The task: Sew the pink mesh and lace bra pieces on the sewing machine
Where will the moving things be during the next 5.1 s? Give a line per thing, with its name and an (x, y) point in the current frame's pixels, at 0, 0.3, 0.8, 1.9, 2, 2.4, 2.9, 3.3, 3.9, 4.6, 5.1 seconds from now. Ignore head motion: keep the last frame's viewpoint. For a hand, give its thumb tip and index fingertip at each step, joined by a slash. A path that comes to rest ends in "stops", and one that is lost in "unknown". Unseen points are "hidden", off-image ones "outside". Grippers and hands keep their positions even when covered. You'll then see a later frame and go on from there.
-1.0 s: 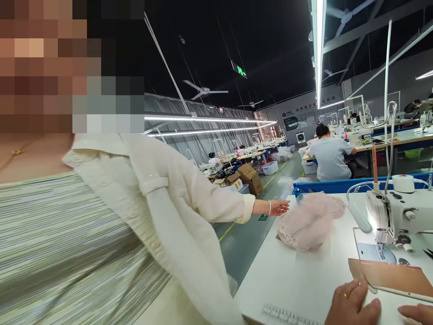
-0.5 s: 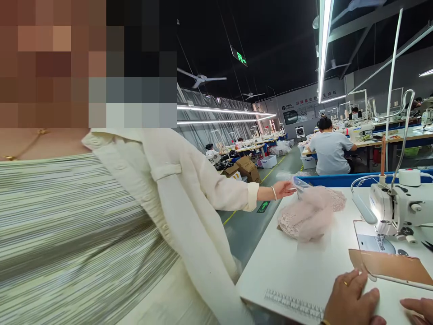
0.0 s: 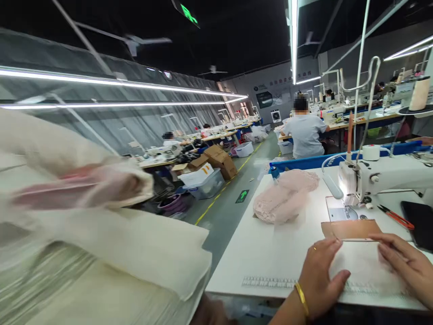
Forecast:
sheer pale pink mesh piece: (359, 262) (367, 264) (353, 264) (360, 276) (360, 279) (359, 264) (355, 257) stops
left hand: (349, 280)/(344, 246) (361, 257)/(353, 257) (332, 244)/(325, 252) (347, 268)/(338, 260) (350, 265)/(346, 256) (358, 238)/(351, 240) (352, 233)/(350, 234) (354, 234)/(345, 228) (353, 232)/(343, 229) (354, 233)/(349, 230) (354, 235)/(344, 234)
right hand: (379, 247)/(370, 239) (379, 235)/(363, 231) (371, 233)/(365, 236) (363, 245)/(362, 255) (356, 249)/(360, 261) (354, 237)/(362, 246) (350, 227)/(354, 236) (351, 227)/(353, 237) (351, 228)/(357, 241) stops

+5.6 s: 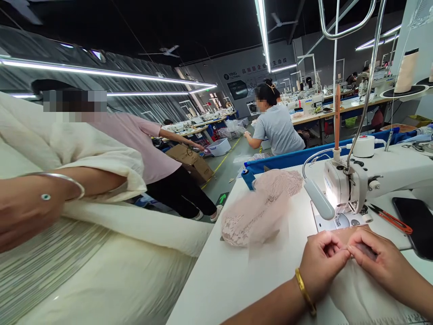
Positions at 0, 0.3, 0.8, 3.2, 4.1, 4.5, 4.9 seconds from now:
sheer pale pink mesh piece: (359, 291) (358, 290) (357, 278) (346, 235) (345, 237) (346, 233) (350, 229)
left hand: (351, 254)/(343, 257) (342, 249)/(338, 256) (343, 250)/(344, 257) (325, 235)/(324, 239) (266, 237)/(269, 228) (336, 240)/(333, 238) (332, 231)/(340, 236)
right hand: (349, 247)/(355, 260) (345, 242)/(356, 256) (346, 234)/(346, 240) (358, 239)/(350, 238) (354, 242)/(352, 248) (356, 232)/(356, 245) (359, 226)/(352, 235)

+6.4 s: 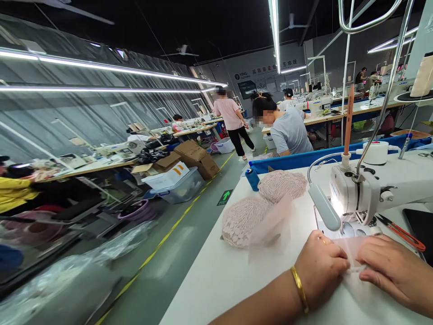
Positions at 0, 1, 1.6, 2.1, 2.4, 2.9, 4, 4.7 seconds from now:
sheer pale pink mesh piece: (353, 255) (353, 253) (352, 252) (350, 251) (350, 250) (348, 249) (345, 241) (340, 246)
left hand: (343, 268)/(349, 272) (344, 263)/(345, 267) (346, 265)/(349, 265) (341, 259)/(344, 260) (342, 264)/(343, 267) (338, 258)/(339, 264) (336, 244)/(337, 251) (360, 287)/(330, 260)
right hand: (357, 275)/(368, 277) (358, 278)/(362, 272) (357, 270)/(354, 266) (359, 261)/(350, 254) (356, 268)/(354, 269) (361, 258)/(350, 259) (360, 249)/(347, 244) (364, 257)/(347, 246)

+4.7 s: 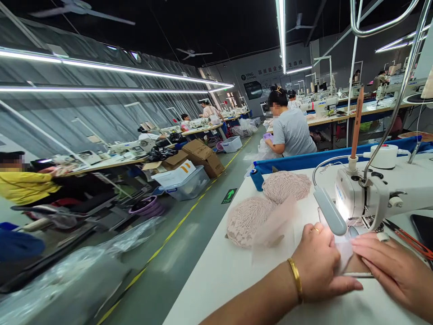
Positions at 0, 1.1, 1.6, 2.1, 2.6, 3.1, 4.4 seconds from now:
sheer pale pink mesh piece: (344, 250) (355, 254) stops
left hand: (365, 293)/(334, 264) (351, 262)/(350, 262) (347, 258)/(347, 259) (348, 261)/(351, 264) (350, 264)/(351, 264) (366, 300)/(352, 258) (352, 271)/(354, 274)
right hand: (370, 262)/(352, 250) (374, 260)/(361, 264) (376, 255)/(355, 247) (375, 262)/(358, 260) (374, 262)/(358, 261) (364, 270)/(355, 264) (364, 278)/(362, 283)

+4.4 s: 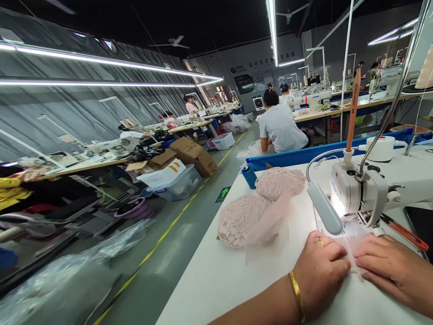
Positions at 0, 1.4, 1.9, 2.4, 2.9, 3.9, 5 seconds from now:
sheer pale pink mesh piece: (352, 248) outside outside outside outside outside hidden
left hand: (348, 267)/(350, 270) outside outside outside outside outside unknown
right hand: (360, 273)/(358, 278) outside outside outside outside outside unknown

